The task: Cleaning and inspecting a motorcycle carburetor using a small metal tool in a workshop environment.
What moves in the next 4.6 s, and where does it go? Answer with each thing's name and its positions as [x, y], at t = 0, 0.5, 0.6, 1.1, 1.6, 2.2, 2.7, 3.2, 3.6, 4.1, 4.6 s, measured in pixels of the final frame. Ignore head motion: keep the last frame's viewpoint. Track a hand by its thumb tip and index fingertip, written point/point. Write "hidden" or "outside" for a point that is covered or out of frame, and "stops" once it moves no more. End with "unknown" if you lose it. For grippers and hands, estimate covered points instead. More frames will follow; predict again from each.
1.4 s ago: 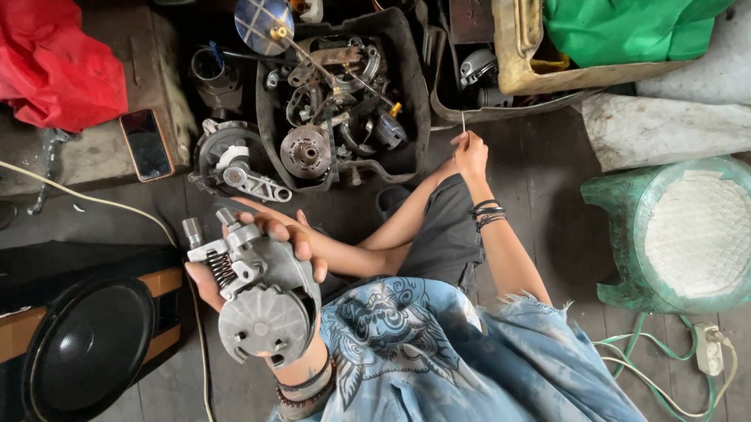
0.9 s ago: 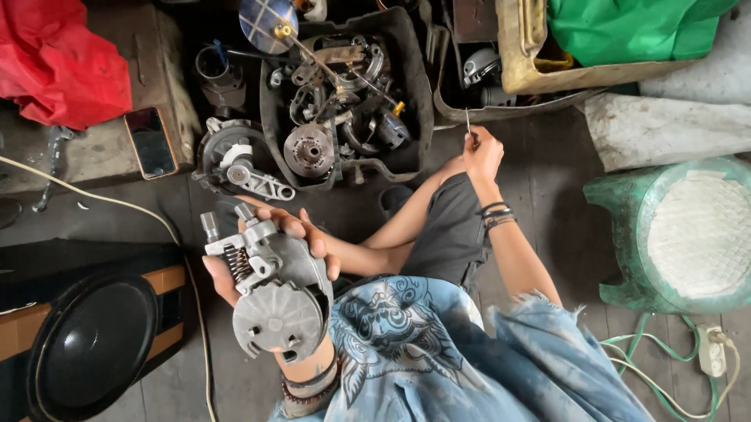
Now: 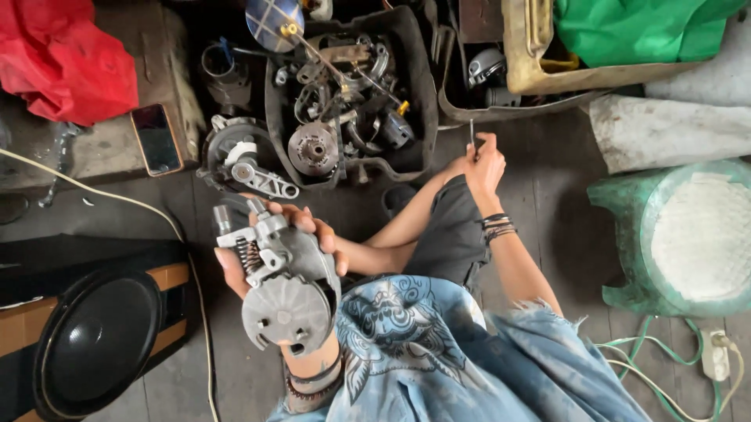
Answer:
grey metal carburetor with spring: [282, 281] [286, 282] [288, 279] [285, 275] [287, 267] [295, 256] [302, 258] [304, 259] [305, 259] [309, 264] [319, 282]
small screwdriver: [473, 141] [474, 140] [472, 140] [578, 80] [675, 46] [672, 62] [657, 69] [643, 75] [658, 70] [640, 96] [583, 187]
green fabric bag: [638, 29] [638, 29] [638, 29] [638, 29] [656, 7] [648, 8] [656, 0] [651, 13] [654, 10] [641, 17] [641, 17]
left hand: [218, 248]/[274, 207] [222, 248]/[280, 208] [226, 245]/[282, 205] [221, 247]/[276, 203] [225, 239]/[282, 195] [240, 226]/[290, 189] [247, 224]/[296, 190] [251, 224]/[300, 190] [251, 227]/[300, 191] [257, 227]/[305, 194] [268, 246]/[321, 210]
right hand: [472, 148]/[480, 137] [474, 140]/[476, 138] [471, 145]/[476, 143] [569, 100]/[589, 67] [625, 28]/[627, 21] [617, 27]/[630, 35] [609, 32]/[624, 14] [601, 47]/[621, 36] [613, 40]/[619, 40] [639, 57]/[648, 36] [568, 187]/[540, 176]

